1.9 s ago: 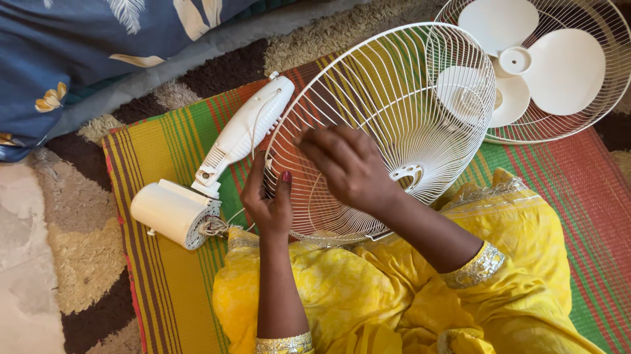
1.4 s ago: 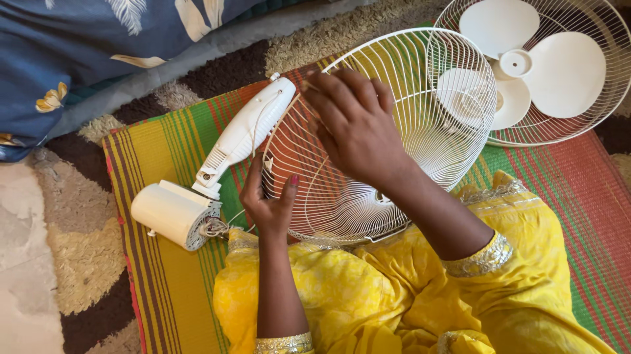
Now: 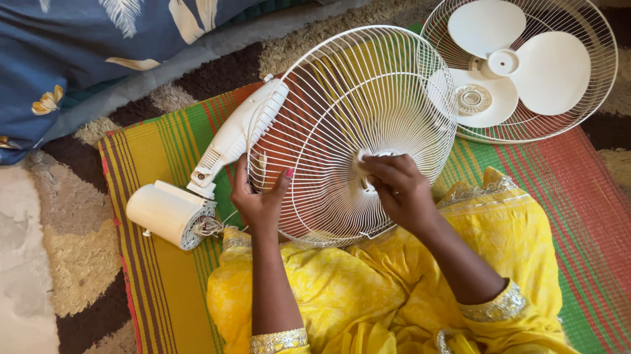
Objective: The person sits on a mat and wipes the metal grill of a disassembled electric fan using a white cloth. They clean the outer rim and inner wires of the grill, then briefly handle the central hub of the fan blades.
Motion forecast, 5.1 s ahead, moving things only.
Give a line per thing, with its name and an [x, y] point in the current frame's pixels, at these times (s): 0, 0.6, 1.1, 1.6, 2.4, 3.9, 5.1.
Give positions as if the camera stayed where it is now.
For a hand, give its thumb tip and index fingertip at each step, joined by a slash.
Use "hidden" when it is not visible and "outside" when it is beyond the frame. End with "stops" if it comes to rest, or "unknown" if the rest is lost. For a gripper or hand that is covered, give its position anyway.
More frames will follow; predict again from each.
white wire fan grill with open center ring: [353, 138] [372, 138] [372, 139] [351, 138] [355, 140] [344, 143] [342, 161]
small white cloth: [362, 163] [319, 50] [337, 63] [363, 137] [389, 133] [365, 137] [373, 136]
left hand: [289, 169]/[254, 147] [300, 177]/[270, 156] [300, 180]/[270, 159] [288, 173]/[263, 165] [289, 176]/[264, 163] [277, 161]/[258, 160] [274, 168]/[247, 174]
right hand: [371, 177]/[362, 164] [314, 94]/[310, 60] [330, 119]/[325, 81] [364, 163]/[353, 142] [401, 136]/[392, 129] [374, 157]/[363, 140] [385, 160]/[366, 141]

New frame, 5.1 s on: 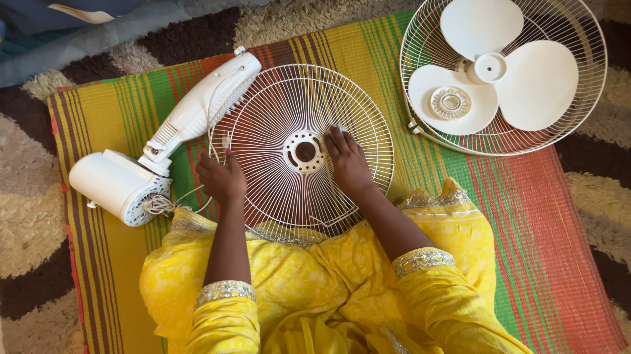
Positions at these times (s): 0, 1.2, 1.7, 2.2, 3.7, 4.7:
small white cloth: [335, 131] [369, 106] [367, 102] [347, 106] [349, 92] [340, 102]
left hand: [229, 151]/[201, 154] [316, 167]/[293, 144] stops
right hand: [345, 157]/[327, 134] [375, 116]/[369, 102] [371, 113]/[367, 95] [346, 125]/[342, 107] [346, 101]/[355, 80] [339, 118]/[331, 107]

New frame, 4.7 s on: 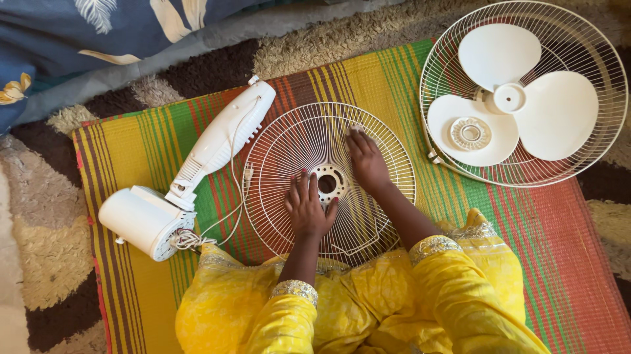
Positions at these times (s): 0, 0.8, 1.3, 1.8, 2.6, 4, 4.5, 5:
small white cloth: [355, 131] [340, 116] [341, 110] [342, 127] [325, 123] [322, 139] [313, 139] [312, 137]
right hand: [355, 146]/[346, 135] [341, 124]/[335, 115] [335, 115]/[343, 103] [333, 146]/[334, 129] [325, 134]/[321, 124] [333, 160]/[315, 146] [324, 161]/[305, 147] [300, 119]/[300, 108]

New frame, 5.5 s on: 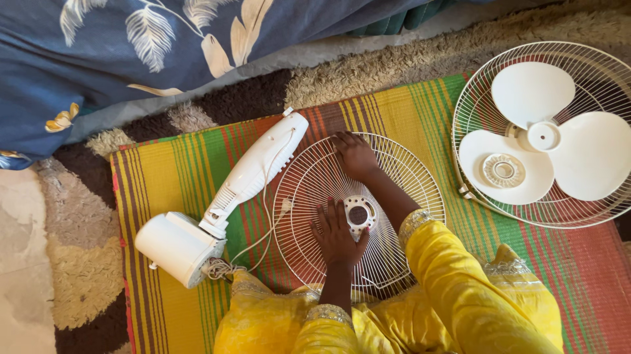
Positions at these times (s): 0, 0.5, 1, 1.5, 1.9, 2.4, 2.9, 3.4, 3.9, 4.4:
white wire fan grill with open center ring: [359, 214] [359, 214] [359, 214] [359, 214] [359, 214] [359, 214] [361, 217] [357, 218] [348, 222] [354, 218]
small white cloth: [346, 160] [345, 157] [359, 186] [426, 175] [429, 181] [401, 206] [428, 230] [434, 231] [422, 193] [405, 202]
left hand: [366, 227]/[337, 200] [369, 223]/[338, 197] [371, 225]/[339, 198] [367, 225]/[339, 198] [368, 225]/[339, 198] [368, 226]/[339, 198] [380, 244]/[360, 210] [386, 257]/[372, 222] [402, 260]/[376, 221] [389, 241]/[369, 216]
right hand: [335, 149]/[334, 136] [347, 172]/[340, 157] [364, 214]/[354, 191] [429, 189]/[425, 175] [425, 197]/[422, 181] [409, 232]/[394, 207] [407, 247]/[424, 227] [400, 242]/[431, 226] [407, 214]/[420, 191] [392, 231]/[394, 205]

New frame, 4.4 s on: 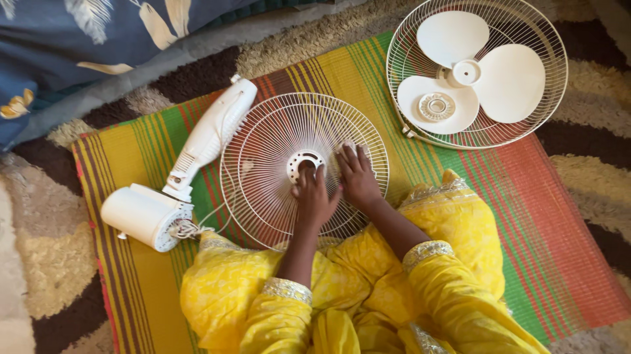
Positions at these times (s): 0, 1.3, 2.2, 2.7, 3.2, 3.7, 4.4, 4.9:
small white cloth: [348, 148] [365, 130] [370, 125] [331, 141] [354, 121] [369, 119] [345, 132] [339, 132]
left hand: [340, 186]/[319, 166] [323, 178]/[312, 173] stops
right hand: [341, 176]/[339, 152] [359, 135]/[371, 120] [355, 136]/[371, 121] [330, 167]/[326, 145] [360, 131]/[351, 119] [372, 126]/[373, 114] [358, 156]/[337, 135] [349, 149]/[332, 133]

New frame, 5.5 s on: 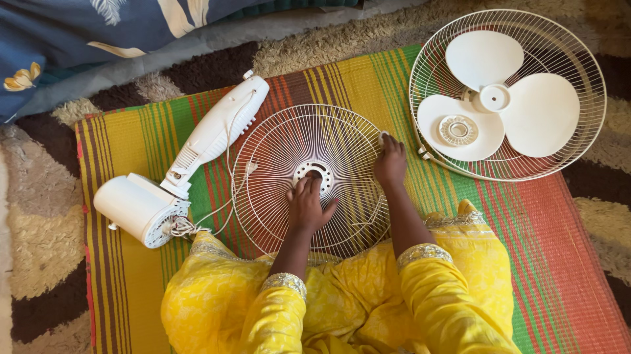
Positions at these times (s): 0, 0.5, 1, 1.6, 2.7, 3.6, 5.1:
white wire fan grill with open center ring: [314, 181] [316, 180] [318, 178] [316, 168] [315, 181] stops
small white cloth: [383, 139] [380, 141] [359, 159] [362, 165] [349, 167] [367, 149] [368, 149]
left hand: [336, 199]/[318, 181] [336, 199]/[318, 181] [339, 198]/[319, 182] [346, 193]/[323, 174] [335, 229]/[326, 186] [331, 243]/[332, 183] [331, 243]/[333, 182]
right hand: [386, 146]/[385, 134] [383, 155]/[377, 140] [372, 184]/[351, 164] [375, 189]/[356, 171] [349, 182]/[342, 171] [369, 165]/[366, 151] [375, 173]/[368, 151]

